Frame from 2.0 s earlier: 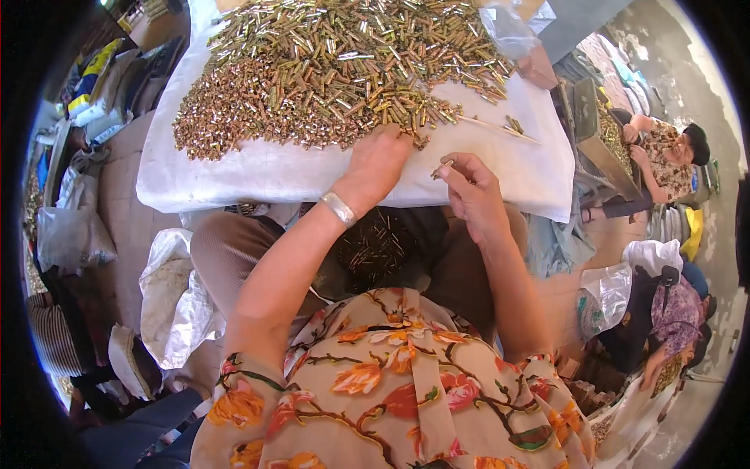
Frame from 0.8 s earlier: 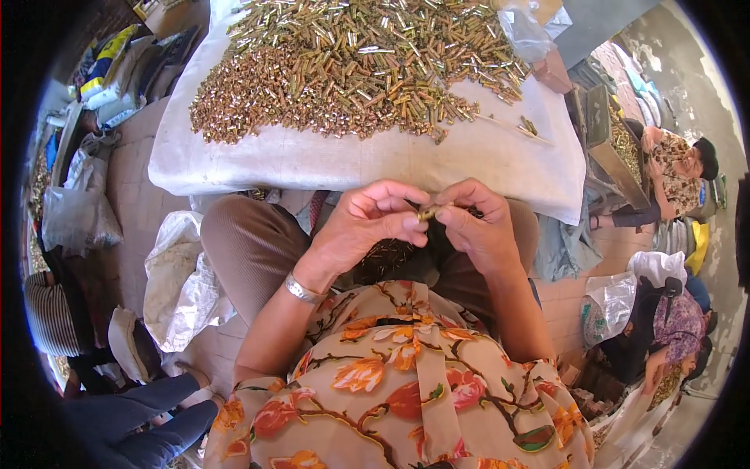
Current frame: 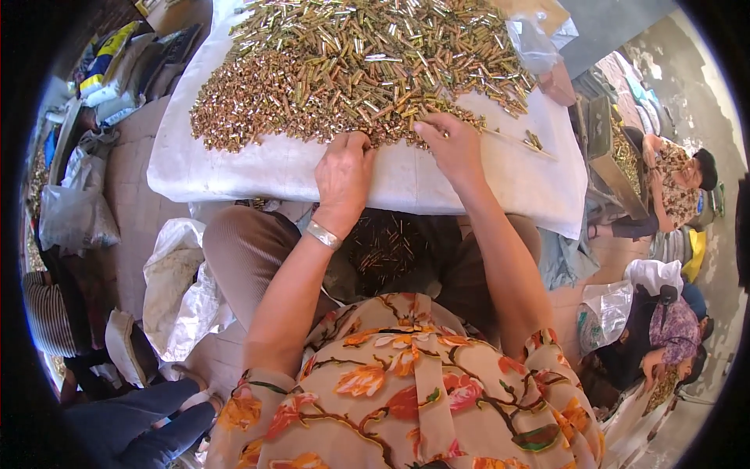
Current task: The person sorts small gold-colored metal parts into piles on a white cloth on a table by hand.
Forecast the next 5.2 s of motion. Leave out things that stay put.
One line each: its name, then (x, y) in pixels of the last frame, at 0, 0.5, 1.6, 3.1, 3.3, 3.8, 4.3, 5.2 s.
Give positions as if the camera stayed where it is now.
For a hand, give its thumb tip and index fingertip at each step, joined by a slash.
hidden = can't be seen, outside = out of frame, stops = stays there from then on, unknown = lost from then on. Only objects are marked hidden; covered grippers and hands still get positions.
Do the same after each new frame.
gold metal sleeve: hidden (421, 156) (423, 238) hidden hidden hidden hidden hidden
gold metal sleeve: hidden hidden hidden (411, 144) (428, 185) (430, 220) (428, 225) hidden
bunch of gold metal sleeves: hidden hidden (463, 267) hidden hidden hidden hidden (446, 194)
left hand: (371, 153)/(364, 148) (380, 166)/(377, 159) (404, 235)/(408, 222) (347, 153)/(347, 145) (342, 158)/(347, 150) (408, 221)/(411, 208) (412, 228)/(413, 216) (388, 189)/(389, 181)
right hand: (419, 125)/(425, 122) (433, 165)/(426, 168) (447, 235)/(434, 228) (415, 145)/(412, 135) (430, 188)/(425, 178) (442, 227)/(441, 215) (442, 231)/(440, 217) (456, 175)/(444, 183)

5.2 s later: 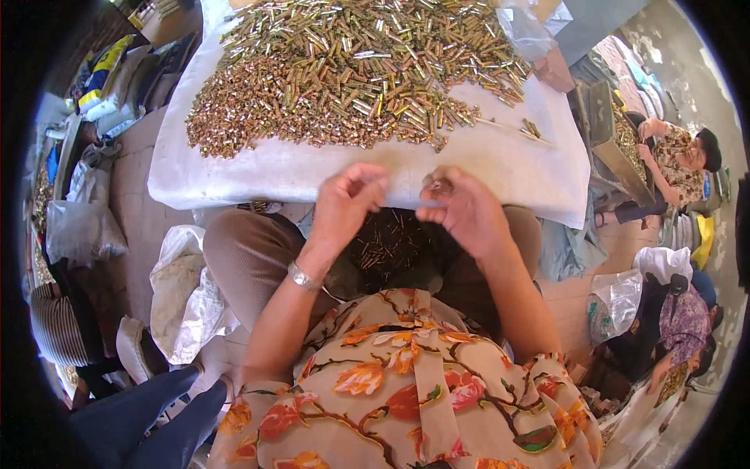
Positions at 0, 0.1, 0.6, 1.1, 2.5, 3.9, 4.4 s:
gold metal sleeve: hidden hidden hidden (442, 188) (441, 240) hidden hidden
gold metal sleeve: hidden hidden hidden hidden hidden (450, 169) (448, 188)
left hand: (382, 185)/(383, 177) (356, 155)/(354, 146) (355, 145)/(354, 136) (353, 149)/(356, 140) (428, 242)/(440, 226) (432, 173)/(432, 168) (420, 192)/(426, 187)
right hand: (449, 167)/(438, 177) (446, 136)/(438, 146) (413, 137)/(415, 127) (443, 188)/(441, 178) (454, 240)/(444, 234) (458, 180)/(447, 163) (457, 193)/(460, 184)

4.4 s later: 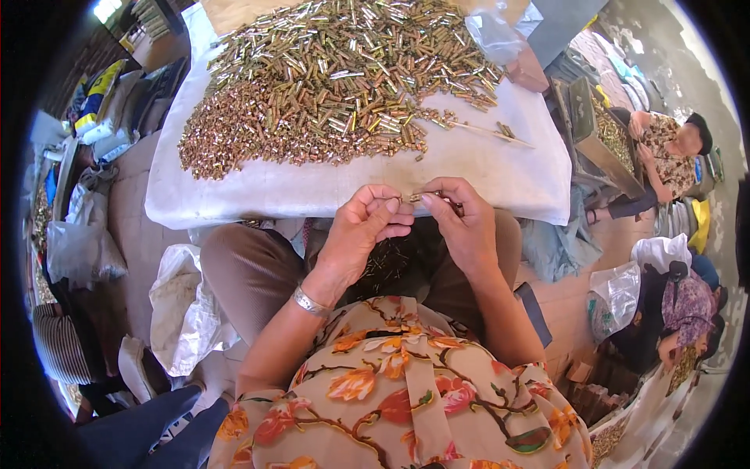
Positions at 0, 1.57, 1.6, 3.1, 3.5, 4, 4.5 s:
gold metal sleeve: (420, 196) (413, 216) (412, 216) hidden hidden hidden hidden
gold metal sleeve: hidden hidden hidden hidden (444, 152) (436, 182) (408, 202)
left hand: (393, 201)/(399, 196) (396, 220)/(399, 210) (396, 220)/(399, 211) (424, 164)/(421, 156) (423, 157)/(421, 149) (405, 186)/(408, 181) (385, 205)/(393, 196)
right hand: (428, 200)/(431, 191) (427, 213)/(421, 209) (427, 212)/(421, 209) (440, 130)/(445, 125) (446, 160)/(443, 152) (441, 183)/(440, 171) (418, 207)/(421, 192)

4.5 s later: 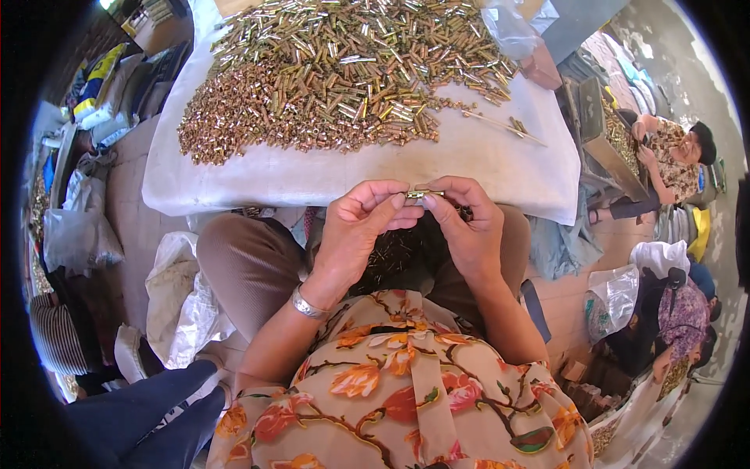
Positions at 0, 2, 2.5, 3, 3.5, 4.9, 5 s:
gold metal sleeve: hidden hidden hidden (447, 129) (445, 166) (418, 227) (416, 235)
left hand: (397, 197)/(405, 188) (393, 194)/(400, 195) (408, 164)/(401, 157) (405, 146)/(401, 139) (406, 147)/(407, 138) (406, 228)/(410, 218) (403, 233)/(407, 223)
right hand: (430, 201)/(434, 185) (431, 193)/(424, 197) (446, 131)/(442, 136) (447, 133)/(450, 128) (447, 174)/(443, 166) (433, 228)/(420, 219) (431, 232)/(416, 224)

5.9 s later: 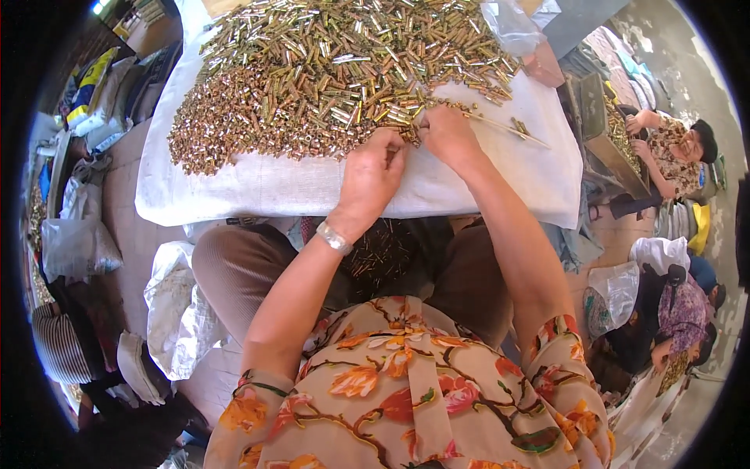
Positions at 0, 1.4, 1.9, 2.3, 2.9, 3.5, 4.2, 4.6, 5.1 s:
gold metal sleeve: hidden (403, 231) (394, 234) (384, 231) (376, 207) (379, 213) hidden hidden hidden
bunch of gold metal sleeves: hidden hidden (429, 258) (420, 253) (406, 237) (411, 251) hidden hidden hidden
left hand: (404, 154)/(400, 149) (383, 236)/(385, 215) (379, 241)/(389, 233) (363, 230)/(379, 215) (357, 220)/(363, 206) (363, 224)/(364, 206) (396, 150)/(397, 148) (396, 158)/(392, 149) (399, 166)/(396, 158)
right hand: (429, 128)/(427, 129) (420, 234)/(413, 223) (413, 228)/(395, 233) (403, 222)/(391, 234) (428, 186)/(378, 204) (411, 211)/(383, 208) (418, 103)/(411, 95) (419, 128)/(413, 118) (448, 178)/(446, 166)

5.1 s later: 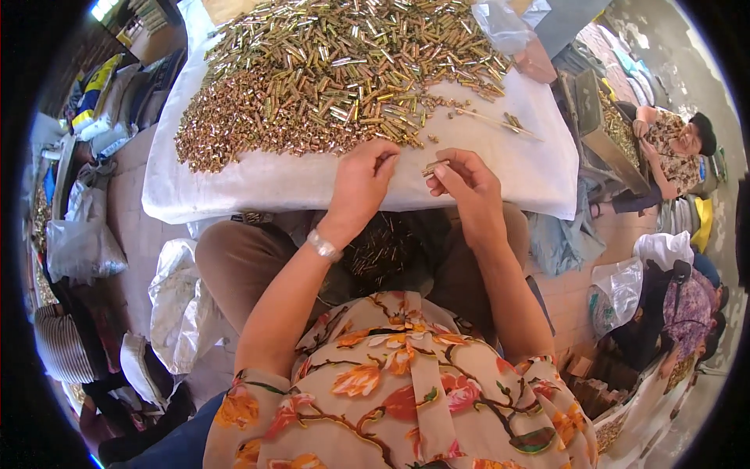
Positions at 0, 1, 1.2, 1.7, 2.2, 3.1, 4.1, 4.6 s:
gold metal sleeve: (436, 168) (407, 208) (404, 252) hidden hidden hidden hidden hidden
gold metal sleeve: hidden hidden hidden hidden (391, 127) (404, 202) hidden hidden
left hand: (394, 161)/(392, 153) (389, 217)/(391, 202) (395, 250)/(405, 237) (375, 156)/(376, 146) (371, 162)/(371, 156) (384, 211)/(386, 197) (380, 146)/(378, 140) (378, 153)/(377, 148)
right hand: (441, 169)/(439, 158) (425, 205)/(418, 196) (422, 230)/(409, 230) (416, 143)/(412, 150) (400, 133)/(400, 127) (417, 208)/(420, 192) (409, 124)/(411, 130) (418, 147)/(414, 138)

